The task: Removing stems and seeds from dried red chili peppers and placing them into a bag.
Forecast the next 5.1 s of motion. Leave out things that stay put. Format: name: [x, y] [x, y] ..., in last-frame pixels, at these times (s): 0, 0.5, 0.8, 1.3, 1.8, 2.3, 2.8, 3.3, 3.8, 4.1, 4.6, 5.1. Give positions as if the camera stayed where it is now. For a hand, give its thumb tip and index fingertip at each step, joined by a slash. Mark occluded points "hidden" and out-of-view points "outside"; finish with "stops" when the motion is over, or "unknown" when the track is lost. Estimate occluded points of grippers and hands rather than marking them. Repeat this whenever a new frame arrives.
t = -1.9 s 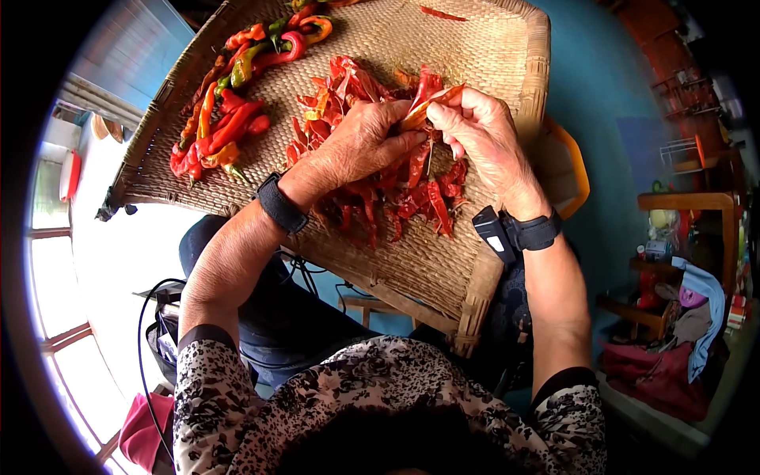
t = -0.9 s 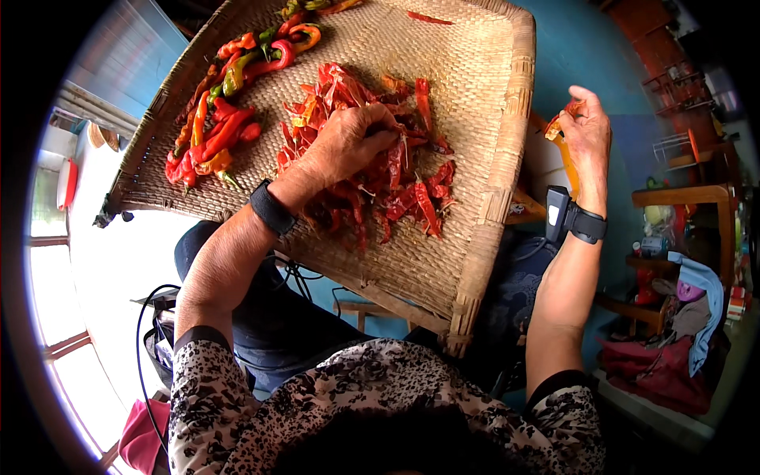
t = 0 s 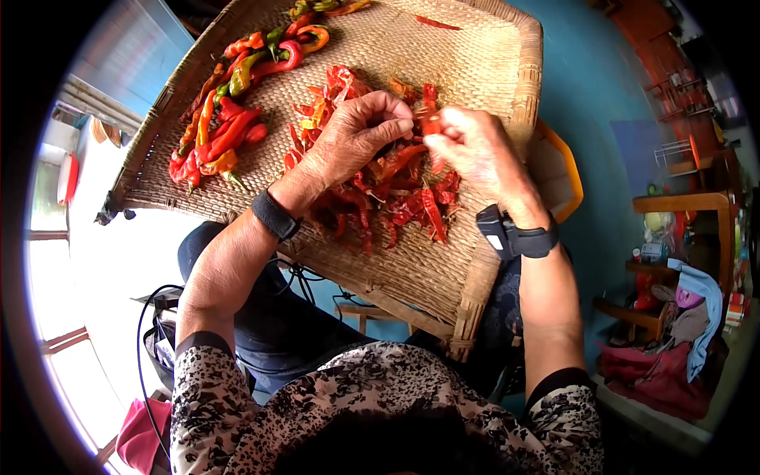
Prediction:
dark shriveled chili: hidden hidden [412, 131] [562, 118] [491, 108] hidden hidden hidden hidden hidden hidden hidden
dried red chili: [432, 214] [432, 214] [432, 214] [432, 214] [432, 214] [441, 159] [430, 114] hidden hidden hidden hidden hidden
dried red chili: hidden hidden hidden hidden hidden hidden hidden [424, 141] [568, 115] hidden hidden hidden
left hand: [408, 124]/[409, 123] [403, 124]/[409, 111] [404, 116]/[408, 93] [402, 127]/[412, 106] [438, 197]/[449, 162] [411, 158]/[418, 151] [414, 145]/[420, 131] [421, 133]/[424, 127] [412, 198]/[431, 188] [416, 165]/[421, 156] [403, 120]/[412, 119] [398, 122]/[403, 124]
right hand: [427, 139]/[443, 145] [510, 122]/[523, 113] [406, 145]/[440, 153] [566, 126]/[577, 128] [506, 112]/[505, 124] [497, 129]/[500, 117] [440, 102]/[443, 100] [473, 140]/[485, 119] [563, 132]/[573, 132] [493, 125]/[496, 111] [422, 115]/[423, 116] [573, 126]/[580, 124]

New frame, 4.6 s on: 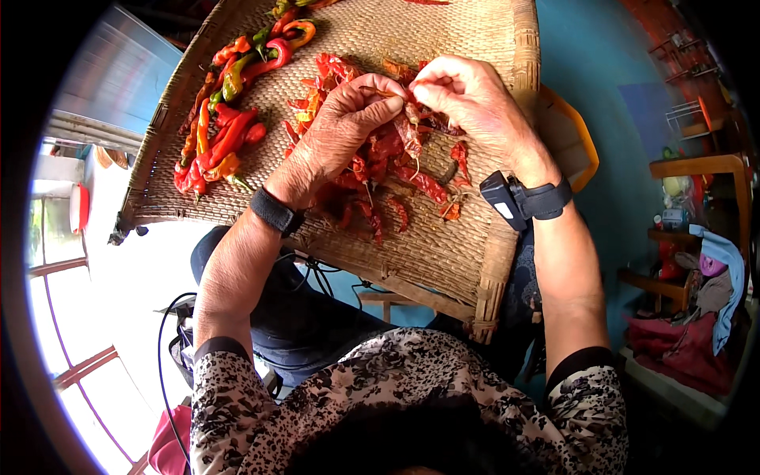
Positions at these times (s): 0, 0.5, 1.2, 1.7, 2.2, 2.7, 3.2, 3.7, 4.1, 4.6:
dried red chili piece: hidden hidden hidden [421, 120] [551, 96] hidden hidden hidden hidden hidden
wrinkled dried red chili: [422, 184] [422, 184] [422, 184] [422, 184] [422, 184] [422, 184] [445, 174] [434, 112] hidden hidden
left hand: [397, 100]/[407, 98] [394, 103]/[400, 104] [405, 122]/[409, 105] [414, 123]/[418, 107] [405, 119]/[417, 104] [415, 124]/[420, 108] [425, 172]/[429, 164] [412, 115]/[410, 110] [350, 98]/[340, 78] [390, 99]/[398, 86]
right hand: [416, 93]/[418, 94] [578, 89]/[585, 87] [528, 72]/[527, 68] [421, 138]/[438, 138] [565, 94]/[571, 92] [452, 97]/[470, 114] [587, 89]/[596, 81] [443, 84]/[446, 90] [557, 82]/[566, 75] [419, 99]/[421, 77]

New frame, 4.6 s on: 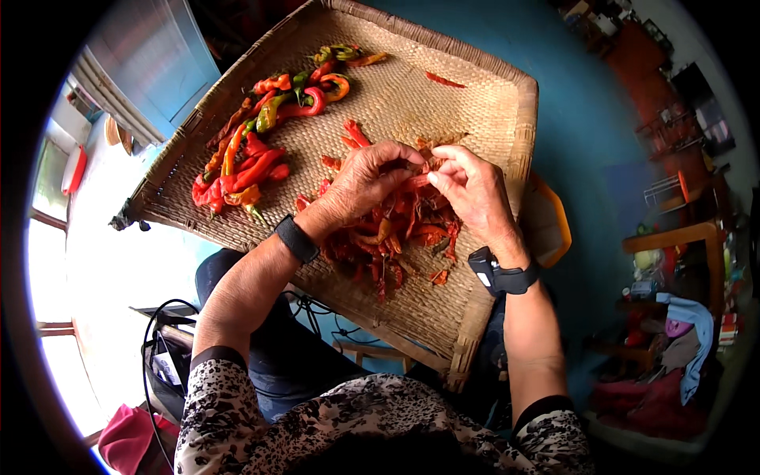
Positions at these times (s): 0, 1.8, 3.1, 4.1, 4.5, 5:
long red chili: hidden hidden hidden hidden [429, 204] [466, 184]
left hand: [408, 173]/[416, 163] [395, 184]/[391, 166] [397, 148]/[409, 152] [403, 196]/[412, 186] [400, 194]/[404, 188] [395, 161]/[393, 169]
right hand: [431, 178]/[436, 159] [574, 164]/[575, 159] [543, 177]/[546, 169] [533, 179]/[540, 167] [459, 195]/[451, 183] [496, 182]/[496, 189]

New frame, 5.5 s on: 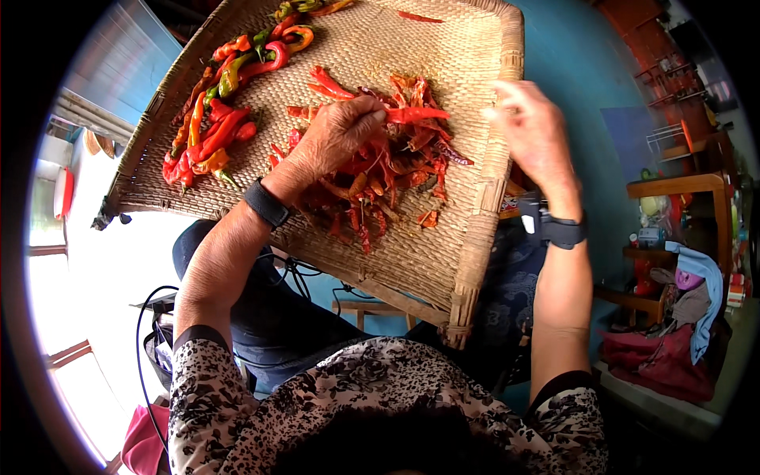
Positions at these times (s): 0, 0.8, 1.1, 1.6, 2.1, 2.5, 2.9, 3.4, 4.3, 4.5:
mottled dark red chili: [455, 154] [455, 154] hidden hidden hidden hidden [419, 155] [538, 109] hidden hidden
tapered dried red chili: hidden hidden hidden hidden hidden hidden hidden [376, 99] [446, 105] [532, 82]
left hand: [382, 116]/[381, 117] [407, 177]/[412, 155] [384, 129]/[377, 129] [349, 139]/[350, 133] [333, 123]/[334, 120] [358, 130]/[360, 109] [383, 161]/[382, 148] [360, 111]/[359, 110] [359, 106]/[362, 105] [356, 106]/[360, 107]
right hand: [486, 113]/[493, 90] [470, 109]/[474, 92] [427, 115]/[428, 94] [423, 123]/[420, 114] [443, 154]/[447, 147] [441, 159]/[438, 147] [428, 158]/[431, 152] [534, 108]/[536, 110] [462, 90]/[478, 103] [543, 75]/[542, 83]

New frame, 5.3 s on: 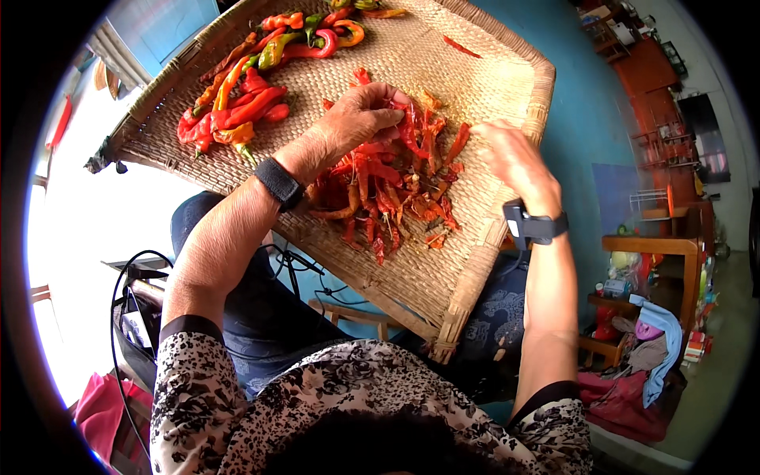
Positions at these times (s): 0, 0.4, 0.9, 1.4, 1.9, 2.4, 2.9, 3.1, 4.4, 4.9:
flat dried red chili: [458, 141] [459, 160] [497, 139] [539, 118] hidden hidden hidden hidden hidden hidden
bunch of dried red chilies: hidden hidden hidden hidden hidden [449, 108] [383, 103] [376, 98] [384, 88] [392, 97]
yellow chili scrap: hidden hidden hidden hidden hidden hidden [434, 99] [434, 99] [499, 97] hidden
left hand: [405, 113]/[410, 108] [403, 103]/[407, 103] [402, 100]/[405, 99] [396, 99]/[401, 98] [392, 101]/[393, 97] [409, 126]/[405, 117] [404, 126]/[406, 120] [395, 121]/[398, 113] [397, 115]/[397, 108] [393, 127]/[397, 114]
right hand: [490, 148]/[481, 128] [478, 145]/[467, 141] [453, 144]/[462, 138] [533, 137]/[537, 131] [423, 150]/[435, 125] [443, 138]/[447, 126] [431, 166]/[435, 114] [452, 152]/[450, 127] [498, 106]/[501, 103] [475, 173]/[473, 154]

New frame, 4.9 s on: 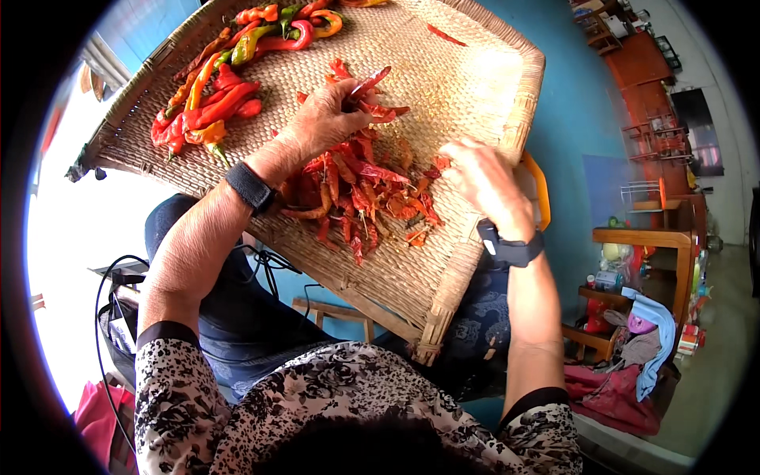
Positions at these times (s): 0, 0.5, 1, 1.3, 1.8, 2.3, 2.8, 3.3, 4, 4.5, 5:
bunch of dried red chilies: [366, 87] [373, 97] [379, 102] [376, 102] hidden hidden hidden hidden hidden hidden hidden
thin withered chili: hidden hidden hidden hidden hidden hidden [427, 197] [481, 140] hidden hidden hidden
left hand: [368, 117]/[372, 104] [375, 126]/[374, 115] [383, 133]/[380, 121] [378, 133]/[376, 120] [398, 203]/[423, 173] [374, 170]/[390, 158] [372, 120]/[390, 88] [404, 240]/[439, 229] [386, 229]/[401, 219] [376, 135]/[380, 126] [390, 127]/[395, 123]
right hand: [457, 164]/[455, 144] [444, 180]/[438, 159] [430, 159]/[423, 149] [423, 165]/[414, 158] [525, 152]/[526, 146] [461, 176]/[463, 153] [439, 193]/[428, 174] [503, 157]/[501, 148] [450, 178]/[443, 168] [441, 179]/[441, 176] [509, 148]/[520, 131]

